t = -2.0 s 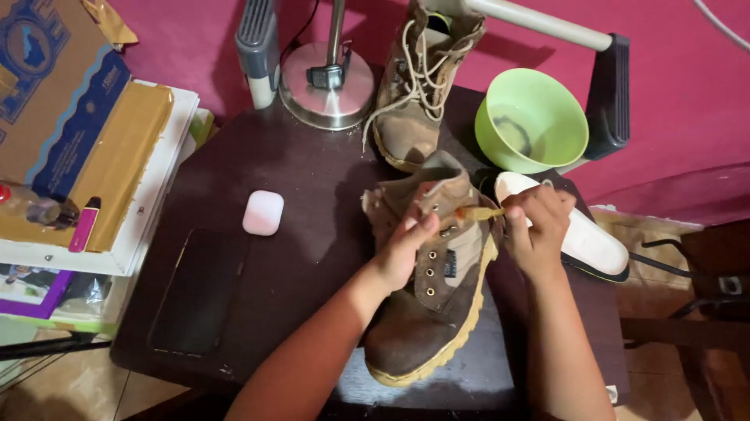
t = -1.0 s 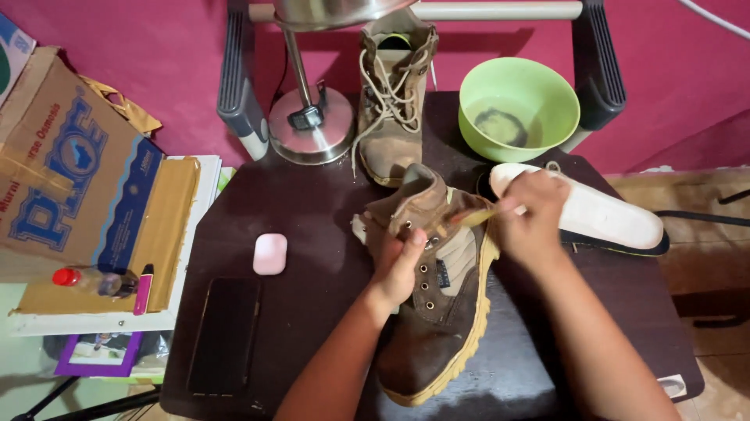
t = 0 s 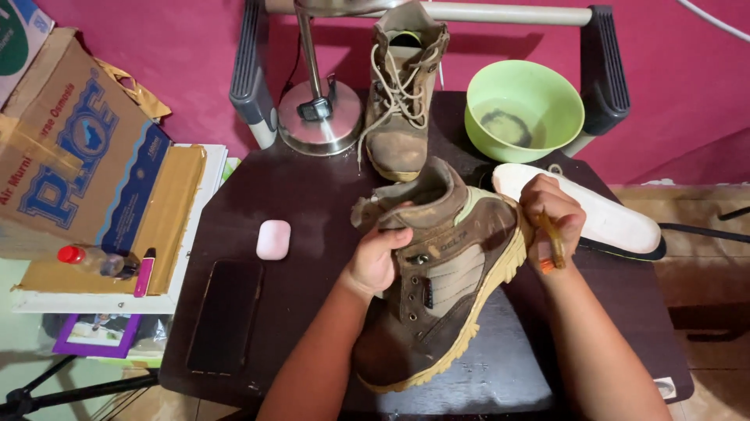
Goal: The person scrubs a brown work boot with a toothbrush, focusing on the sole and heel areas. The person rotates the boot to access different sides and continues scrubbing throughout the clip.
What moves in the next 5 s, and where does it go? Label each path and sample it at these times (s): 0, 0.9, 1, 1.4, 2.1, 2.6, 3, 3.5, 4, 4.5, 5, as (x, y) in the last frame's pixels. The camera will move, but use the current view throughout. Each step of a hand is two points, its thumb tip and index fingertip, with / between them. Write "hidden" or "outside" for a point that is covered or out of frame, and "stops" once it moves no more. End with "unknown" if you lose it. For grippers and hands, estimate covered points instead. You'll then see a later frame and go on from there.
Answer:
unlaced brown work boot: (436, 278) (431, 275) (432, 276) (429, 275) (431, 280) (429, 280) (430, 274) (430, 273) (429, 266) stops
yellow toothbrush with orange tip: (551, 239) (475, 227) (492, 198) (477, 208) (485, 209) (482, 207) (489, 217) (500, 212) (472, 235) (491, 206) (476, 216)
left hand: (412, 233)/(412, 205) (437, 216)/(438, 216) (436, 218)/(438, 210) (446, 238)/(429, 192) (452, 246)/(445, 242) (463, 247)/(446, 243) (436, 213)/(433, 194) (425, 222)/(441, 199) (427, 240)/(408, 253) (417, 230)/(430, 185) (415, 212)/(431, 200)
right hand: (585, 227)/(534, 229) (489, 211)/(516, 215) (505, 190)/(528, 203) (474, 214)/(485, 209) (480, 215)/(483, 210) (477, 213)/(477, 207) (501, 224)/(507, 214) (498, 219)/(532, 207) (458, 252)/(493, 229) (496, 217)/(523, 205) (478, 222)/(504, 209)

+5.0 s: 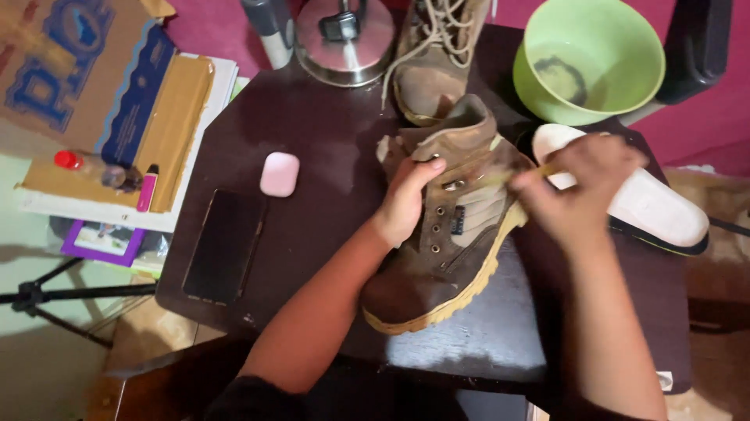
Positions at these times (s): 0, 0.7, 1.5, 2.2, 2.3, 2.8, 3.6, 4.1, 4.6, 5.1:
unlaced brown work boot: (448, 222) (441, 219) (455, 236) (447, 224) (448, 222) (446, 224) (443, 226) (463, 228) (459, 224) (453, 228)
yellow toothbrush with orange tip: (511, 175) (525, 161) (521, 174) (505, 183) (539, 159) (504, 184) (488, 200) (541, 169) (534, 175) (490, 207)
left hand: (443, 163)/(463, 150) (442, 156)/(434, 181) (483, 188)/(500, 146) (448, 156)/(467, 117) (443, 155)/(464, 116) (431, 161)/(461, 113) (434, 157)/(462, 122) (462, 153)/(472, 127) (464, 161)/(468, 148) (462, 162)/(462, 143)
right hand: (512, 183)/(544, 172) (532, 161)/(560, 177) (534, 179)/(540, 183) (518, 179)/(544, 183) (545, 159)/(569, 170) (504, 191)/(538, 189) (492, 198)/(516, 198) (572, 150)/(583, 171) (563, 153)/(563, 173) (511, 175)/(520, 193)

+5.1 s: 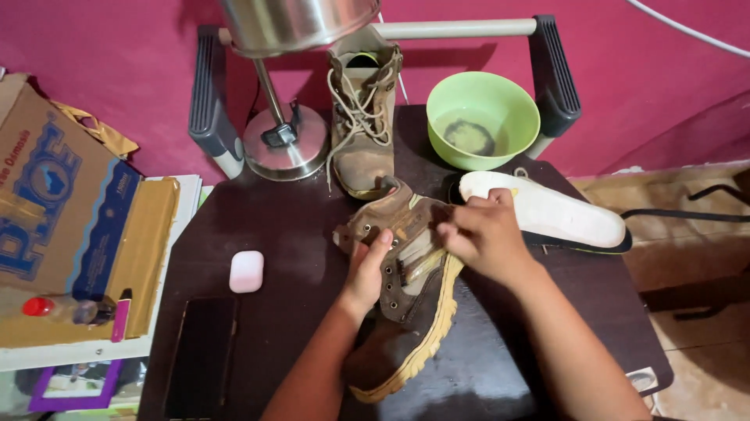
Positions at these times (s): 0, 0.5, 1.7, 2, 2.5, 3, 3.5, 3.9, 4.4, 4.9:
yellow toothbrush with orange tip: (434, 257) (451, 233) (466, 187) (497, 213) (466, 250) (458, 266) (451, 285) (468, 250) (463, 266) (450, 277)
left hand: (396, 226)/(395, 209) (401, 228)/(393, 227) (334, 214)/(364, 179) (302, 210)/(331, 195) (313, 197)/(342, 194) (320, 196)/(354, 185) (324, 194)/(354, 186) (343, 195)/(365, 196) (353, 194)/(367, 200) (351, 193)/(367, 200)
right hand: (441, 226)/(455, 239) (448, 214)/(464, 222) (489, 198)/(469, 188) (508, 231)/(499, 209) (502, 270)/(490, 258) (497, 294)/(486, 283) (496, 316)/(479, 303) (497, 281)/(490, 269) (500, 292)/(486, 283) (490, 303)/(474, 286)

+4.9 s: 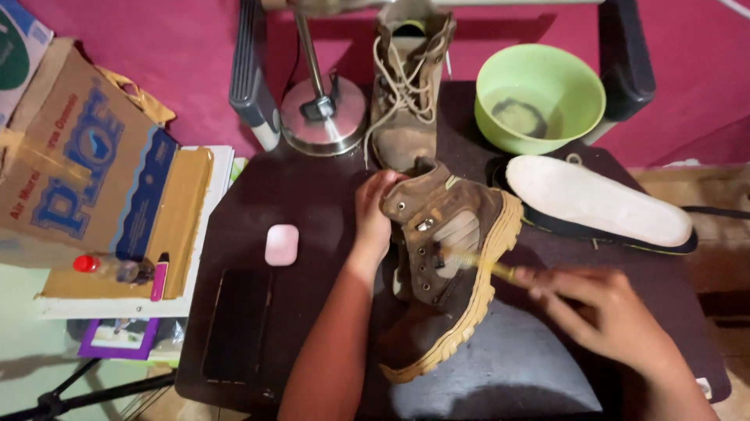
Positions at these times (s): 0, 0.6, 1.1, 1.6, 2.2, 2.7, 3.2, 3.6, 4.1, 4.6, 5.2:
unlaced brown work boot: (448, 264) (446, 264) (525, 259) (474, 253) (458, 252) stops
yellow toothbrush with orange tip: (492, 268) (503, 245) (579, 261) (535, 239) (526, 224) (524, 217) (526, 218) (503, 255) (518, 244) (500, 262) (504, 258)
left hand: (390, 173)/(406, 181) (395, 175)/(409, 182) (458, 182)/(466, 182) (416, 172)/(428, 163) (407, 166)/(418, 177) stops
right hand: (536, 299)/(519, 279) (543, 283)/(528, 266) (568, 282)/(559, 264) (590, 273)/(576, 251) (557, 258)/(546, 244) (559, 254)/(546, 241) (561, 258)/(548, 242) (550, 275)/(533, 257) (557, 271)/(542, 253) (548, 272)/(539, 269) (554, 272)/(534, 252)

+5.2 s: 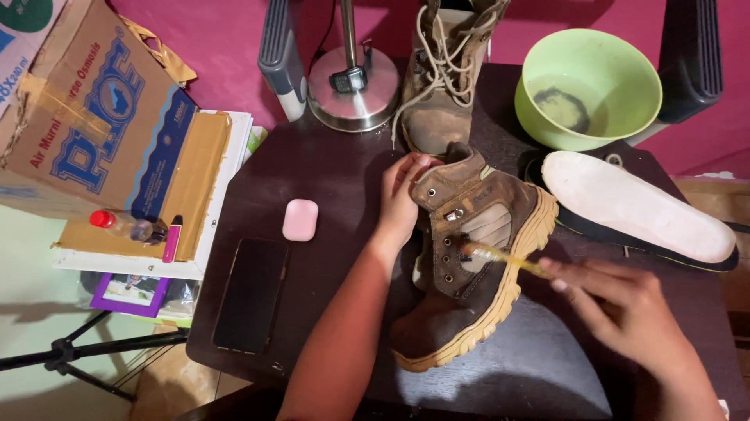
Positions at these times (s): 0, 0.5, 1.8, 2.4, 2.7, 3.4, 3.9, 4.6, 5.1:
unlaced brown work boot: (469, 253) (474, 256) (546, 275) (558, 289) (553, 294) (522, 292) (536, 267) (511, 272) (527, 244)
yellow toothbrush with orange tip: (516, 262) (565, 205) (645, 177) (724, 221) (718, 219) (658, 233) (714, 265) (710, 278) (634, 253)
left hand: (425, 157)/(437, 165) (419, 171)/(449, 165) (553, 351)/(577, 365) (507, 348)/(564, 290) (455, 399)/(539, 257) (494, 357)/(524, 214) (513, 316)/(488, 220) (464, 232)/(481, 196) (468, 243)/(460, 210)
right hand: (567, 282)/(549, 260) (589, 236)/(580, 216) (594, 282)/(573, 225) (579, 278)/(569, 219) (579, 272)/(573, 208) (566, 258)/(582, 207) (648, 274)/(613, 261) (643, 302)/(611, 227) (676, 255)/(659, 217)

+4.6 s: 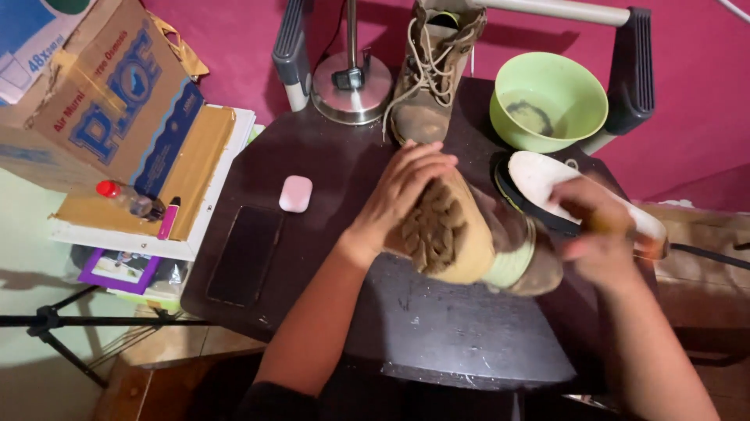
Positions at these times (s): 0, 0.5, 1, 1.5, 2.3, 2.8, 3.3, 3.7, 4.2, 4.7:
unlaced brown work boot: (471, 232) (485, 210) (519, 230) (517, 214) (474, 185) (478, 191) (467, 185) (453, 177) (448, 169) (450, 170)
yellow toothbrush with orange tip: (621, 234) (572, 223) (623, 246) (597, 233) (568, 172) (520, 196) (608, 127) (539, 148) (524, 182) (514, 160)
left hand: (434, 198)/(449, 166) (438, 209)/(432, 179) (483, 305)/(459, 232) (481, 289)/(462, 179) (440, 264)/(417, 154) (447, 270)/(424, 164) (435, 264)/(409, 160) (424, 256)/(398, 151) (417, 248)/(389, 145) (418, 248)/(392, 145)
right hand: (571, 253)/(552, 199) (601, 222)/(593, 196) (538, 203)/(584, 168) (583, 231)/(576, 183) (601, 175)/(598, 167) (572, 189)/(586, 179) (642, 126)/(626, 136) (542, 94)/(562, 139) (539, 113)/(549, 112) (552, 115)/(555, 114)

